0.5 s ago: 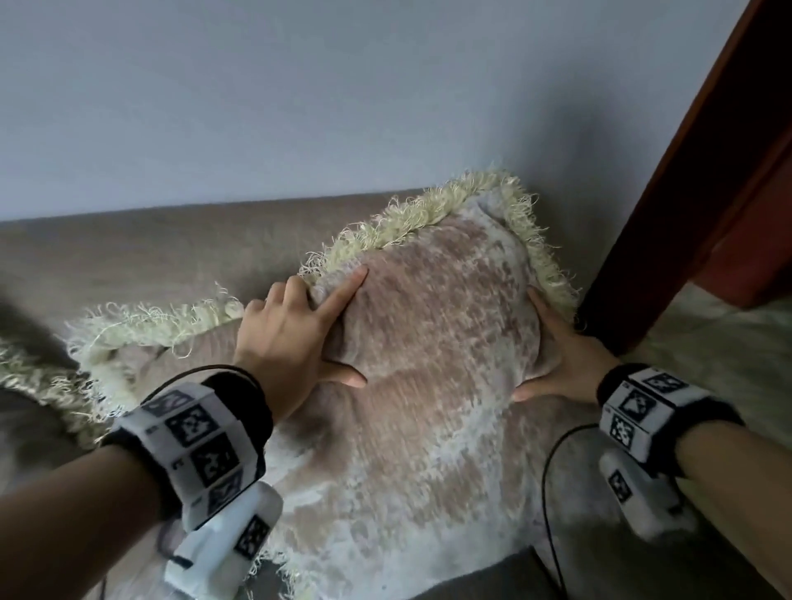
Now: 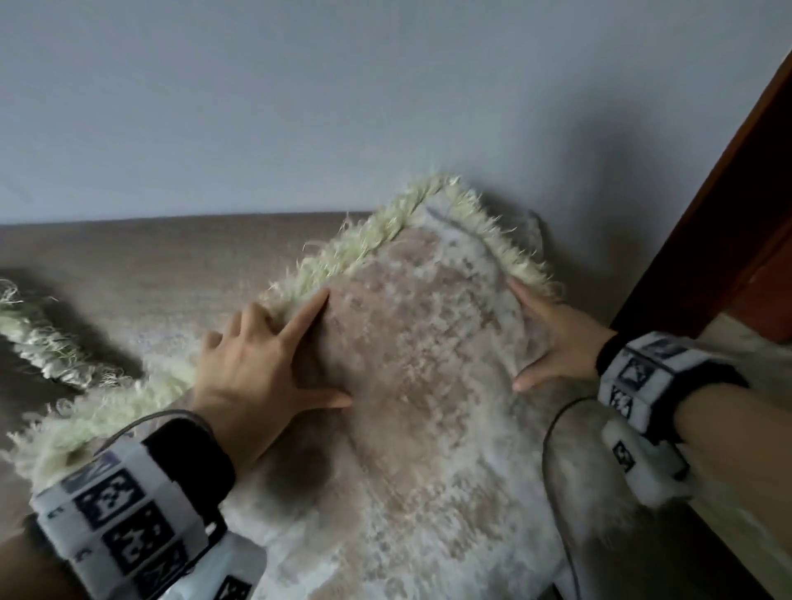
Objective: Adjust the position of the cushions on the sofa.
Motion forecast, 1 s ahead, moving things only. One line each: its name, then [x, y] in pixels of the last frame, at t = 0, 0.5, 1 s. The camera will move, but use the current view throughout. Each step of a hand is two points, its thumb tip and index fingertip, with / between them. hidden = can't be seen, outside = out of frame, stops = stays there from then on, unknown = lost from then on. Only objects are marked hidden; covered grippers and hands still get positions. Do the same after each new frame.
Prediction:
beige velvet cushion with cream fringe: [377, 439] [364, 476] [367, 476]
left hand: [359, 398]/[323, 290] [359, 500]/[351, 385] [352, 517]/[347, 393]
right hand: [511, 388]/[510, 268] [397, 469]/[424, 369] [400, 464]/[423, 371]

